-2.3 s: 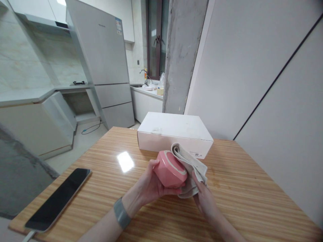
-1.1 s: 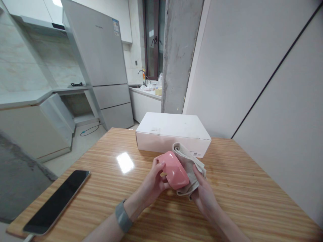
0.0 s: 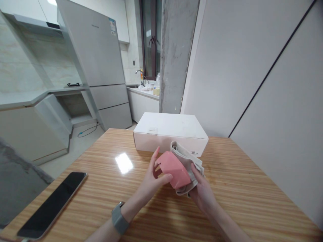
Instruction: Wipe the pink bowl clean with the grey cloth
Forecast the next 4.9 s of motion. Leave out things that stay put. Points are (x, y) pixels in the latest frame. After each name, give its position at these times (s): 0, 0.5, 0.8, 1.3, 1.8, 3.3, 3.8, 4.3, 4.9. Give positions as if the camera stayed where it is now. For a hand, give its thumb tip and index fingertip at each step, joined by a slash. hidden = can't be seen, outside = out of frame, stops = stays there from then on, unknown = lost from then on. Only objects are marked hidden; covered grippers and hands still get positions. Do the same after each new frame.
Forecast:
left hand: (172, 174)/(163, 150) (178, 184)/(162, 151) (178, 186)/(167, 153) (177, 184)/(163, 152) (170, 173)/(163, 153) (173, 176)/(159, 152) (168, 169)/(161, 150) (173, 176)/(162, 151) (167, 165)/(164, 154)
right hand: (189, 163)/(181, 160) (189, 164)/(180, 160) (191, 161)/(181, 157) (191, 163)/(182, 158) (192, 162)/(183, 159) (193, 164)/(186, 160) (196, 160)/(186, 156) (195, 163)/(188, 157) (196, 161)/(186, 156)

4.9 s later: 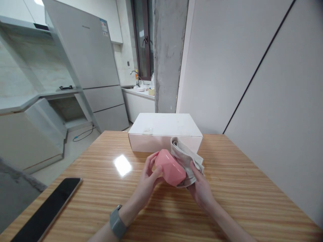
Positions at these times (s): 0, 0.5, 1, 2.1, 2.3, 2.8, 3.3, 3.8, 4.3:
left hand: (161, 165)/(159, 153) (169, 177)/(160, 155) (167, 172)/(160, 153) (159, 164)/(167, 159) (175, 186)/(164, 155) (169, 173)/(159, 159) (175, 183)/(160, 156) (177, 187)/(161, 156) (177, 186)/(161, 156)
right hand: (190, 159)/(180, 155) (188, 161)/(179, 157) (188, 160)/(180, 157) (184, 162)/(179, 158) (182, 162)/(176, 159) (183, 161)/(174, 160) (184, 161)/(175, 159) stops

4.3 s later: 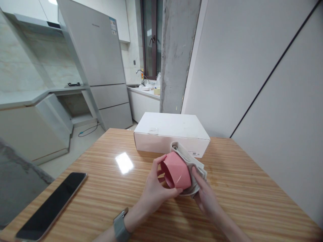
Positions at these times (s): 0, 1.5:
pink faceted bowl: (176, 171) (170, 167)
left hand: (183, 190)/(167, 158) (173, 173)/(160, 155)
right hand: (192, 164)/(183, 161) (194, 171)/(188, 166)

